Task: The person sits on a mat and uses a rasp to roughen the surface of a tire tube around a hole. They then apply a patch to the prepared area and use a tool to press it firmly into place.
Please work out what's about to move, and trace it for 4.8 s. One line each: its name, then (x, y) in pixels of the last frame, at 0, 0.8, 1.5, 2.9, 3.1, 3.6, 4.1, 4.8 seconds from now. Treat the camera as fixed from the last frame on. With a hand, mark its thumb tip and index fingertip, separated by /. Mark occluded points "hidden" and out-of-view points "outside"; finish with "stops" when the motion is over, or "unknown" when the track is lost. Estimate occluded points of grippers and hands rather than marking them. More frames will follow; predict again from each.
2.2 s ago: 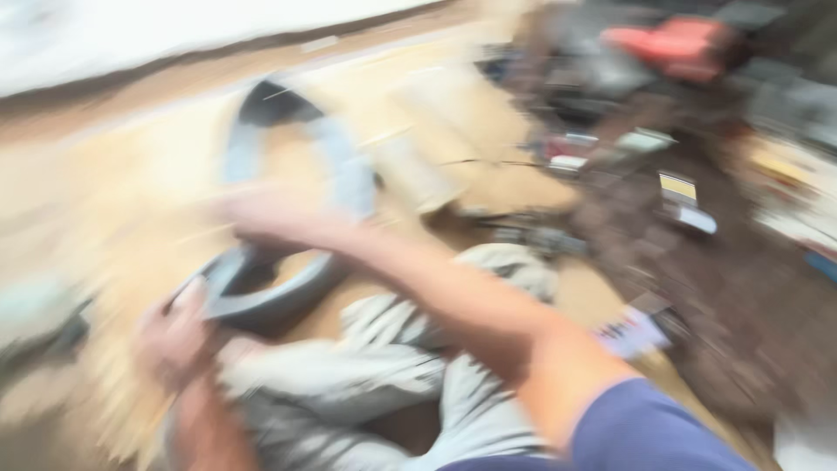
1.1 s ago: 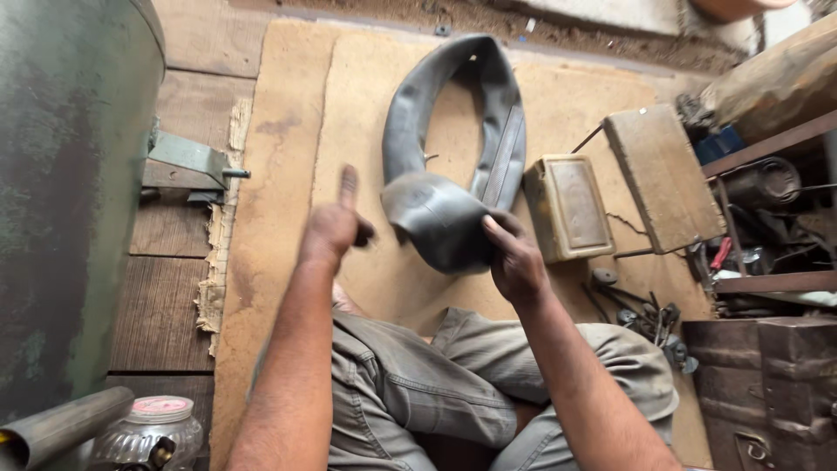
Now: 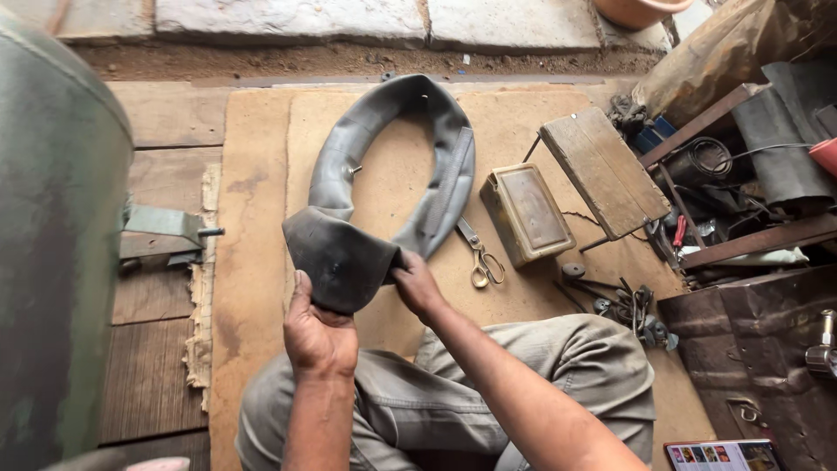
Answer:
grey rubber inner tube: (379, 194) (403, 199) (428, 193) (388, 183) (385, 187) (401, 204) (404, 194) (398, 190)
brass-handled scissors: (480, 255) (473, 258) (687, 272) (599, 289) stops
left hand: (301, 275)/(316, 257) (384, 279)/(406, 282) (385, 280)/(402, 274) (357, 275)/(385, 268) (311, 276)/(340, 258) (350, 306)/(375, 289) (356, 300)/(375, 285) (364, 288)/(386, 280)
right hand: (391, 272)/(377, 259) (471, 261)/(480, 248) (658, 265)/(660, 272) (354, 212)/(354, 236) (390, 220)/(379, 238) (437, 289)/(432, 285) (431, 285)/(415, 262) (418, 222)/(441, 215)

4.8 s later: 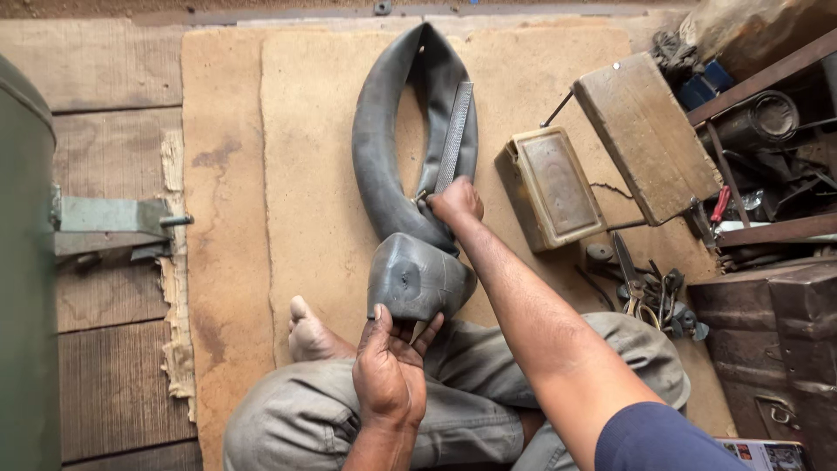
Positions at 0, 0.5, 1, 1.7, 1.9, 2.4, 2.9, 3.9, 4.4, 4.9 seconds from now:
grey rubber inner tube: (413, 177) (414, 183) (434, 193) (367, 238) (362, 250) (367, 250) (404, 261) (372, 249) (378, 263) (365, 256)
flat metal rasp: (452, 144) (534, 76) (562, 300) (443, 360) (470, 322) (440, 317) (437, 253) (454, 220) (434, 336) (416, 369)
left hand: (373, 304)/(398, 288) (364, 303)/(388, 285) (338, 303)/(365, 274) (378, 348)/(403, 333) (379, 344)/(402, 331) (398, 348)/(422, 345) (449, 367)/(477, 367) (344, 358)/(348, 328) (397, 388)/(380, 360) (399, 388)/(390, 362)
right hand: (432, 197)/(458, 187) (495, 139)/(496, 134) (560, 328)/(549, 331) (424, 355)/(421, 359) (479, 357)/(477, 362) (485, 336)/(463, 306) (478, 258)/(450, 247) (514, 323)/(506, 288) (493, 426)/(486, 368) (493, 453)/(476, 401)

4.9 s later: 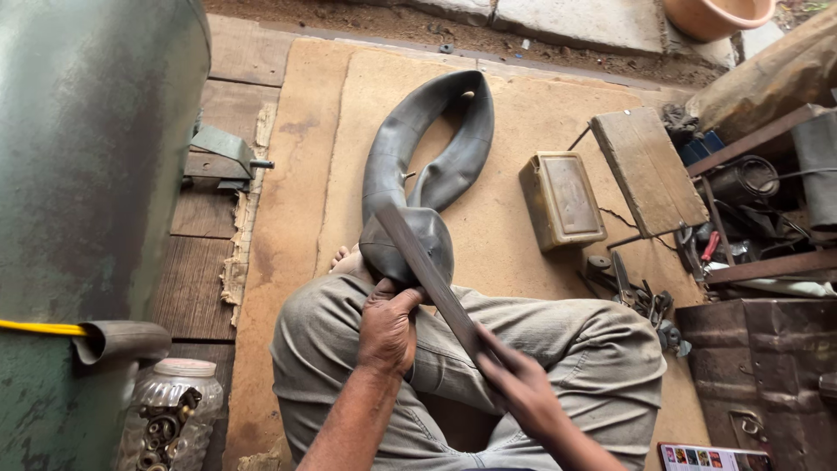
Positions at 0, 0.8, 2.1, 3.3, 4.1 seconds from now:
flat metal rasp: (434, 288) (408, 197) (430, 217) (427, 206) (461, 308)
left hand: (423, 286)/(420, 265) (427, 289)/(426, 272) (417, 290)/(414, 268) (418, 298)/(420, 276) (418, 303)/(418, 285)
right hand: (483, 362)/(474, 329) (451, 290)/(450, 261) (472, 301)/(465, 275) (465, 283)/(463, 255) (518, 380)/(510, 343)

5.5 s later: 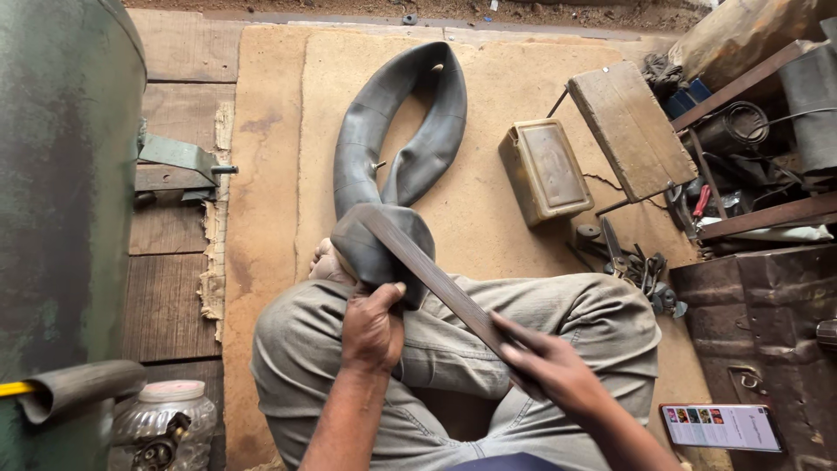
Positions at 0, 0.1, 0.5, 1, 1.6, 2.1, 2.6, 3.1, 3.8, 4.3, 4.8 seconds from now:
grey rubber inner tube: (396, 170) (399, 169) (390, 172) (394, 183) (401, 188) (394, 196) (398, 204) (430, 207) stops
flat metal rasp: (442, 288) (412, 250) (454, 279) (426, 165) (463, 227) stops
left hand: (402, 283)/(398, 256) (402, 283)/(398, 257) (399, 289)/(397, 263) (407, 302)/(406, 272) (398, 325)/(388, 329) (369, 184)/(338, 174) (367, 183)/(368, 177) (434, 202)/(434, 200) (433, 197)/(432, 201) stops
right hand: (507, 352)/(496, 319) (465, 312)/(456, 281) (517, 342)/(505, 307) (452, 231)/(444, 226) (464, 255)/(462, 258) (456, 270)/(475, 257) (461, 242)/(477, 227) (454, 196)/(443, 201) (456, 199)/(445, 206) stops

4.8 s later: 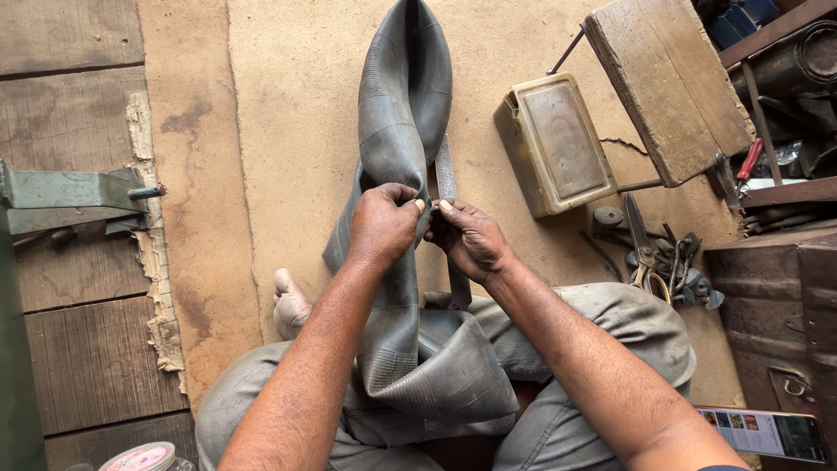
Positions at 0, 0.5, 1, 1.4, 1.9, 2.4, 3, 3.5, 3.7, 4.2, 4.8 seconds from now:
left hand: (420, 201)/(414, 198) (418, 202)/(413, 201) (419, 198)/(408, 209) (418, 198)/(413, 208) (415, 198)/(413, 209) (412, 201)/(410, 211) (412, 200)/(412, 207) (407, 199)/(406, 206) (404, 199)/(399, 200) (411, 208)/(399, 176) (379, 214)/(400, 194)
right hand: (446, 204)/(429, 206) (446, 204)/(431, 207) (443, 203)/(438, 212) (439, 207)/(434, 211) (441, 208)/(431, 213) (440, 204)/(430, 217) (443, 207)/(428, 214) (455, 194)/(432, 210) (448, 197)/(432, 210) (451, 199)/(442, 198) (522, 187)/(588, 122)

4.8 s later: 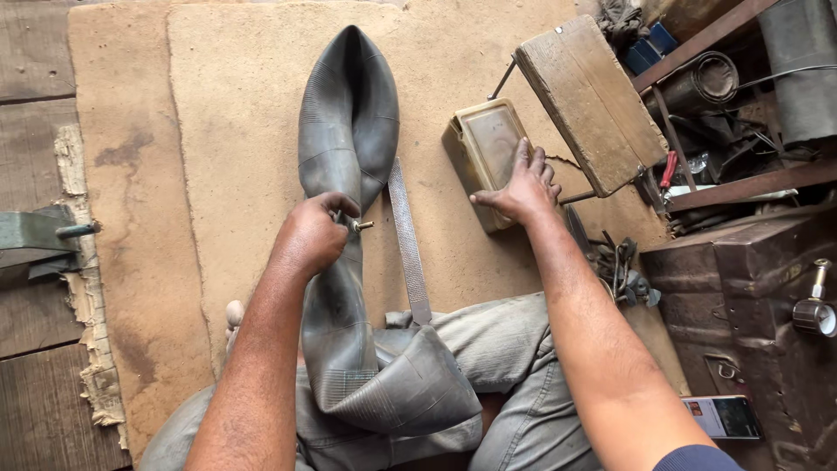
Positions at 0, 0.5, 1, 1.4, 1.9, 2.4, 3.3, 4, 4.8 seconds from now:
grey rubber inner tube: (351, 235) (349, 236) (354, 232) (361, 228) (358, 244) (353, 243) (365, 251) stops
yellowish plastic box with hinged lid: (494, 164) (458, 199) (476, 197) stops
small white patch: hidden hidden hidden hidden hidden hidden (406, 203) (395, 188) (385, 204)
left hand: (332, 239)/(353, 218) (338, 236)/(355, 214) (361, 225)/(359, 199) (390, 228)/(396, 194) (373, 224)/(375, 194) (364, 225)/(365, 195) (397, 199)/(393, 190) (382, 194)/(385, 183) (379, 191)/(387, 177)
right hand: (473, 203)/(530, 138) (463, 249)/(495, 170) (583, 156)/(597, 143) (471, 236)/(466, 232) (473, 238)/(471, 242) (471, 240)/(473, 236) (424, 201)/(414, 202) (429, 193)/(418, 190) (423, 199)/(410, 195)

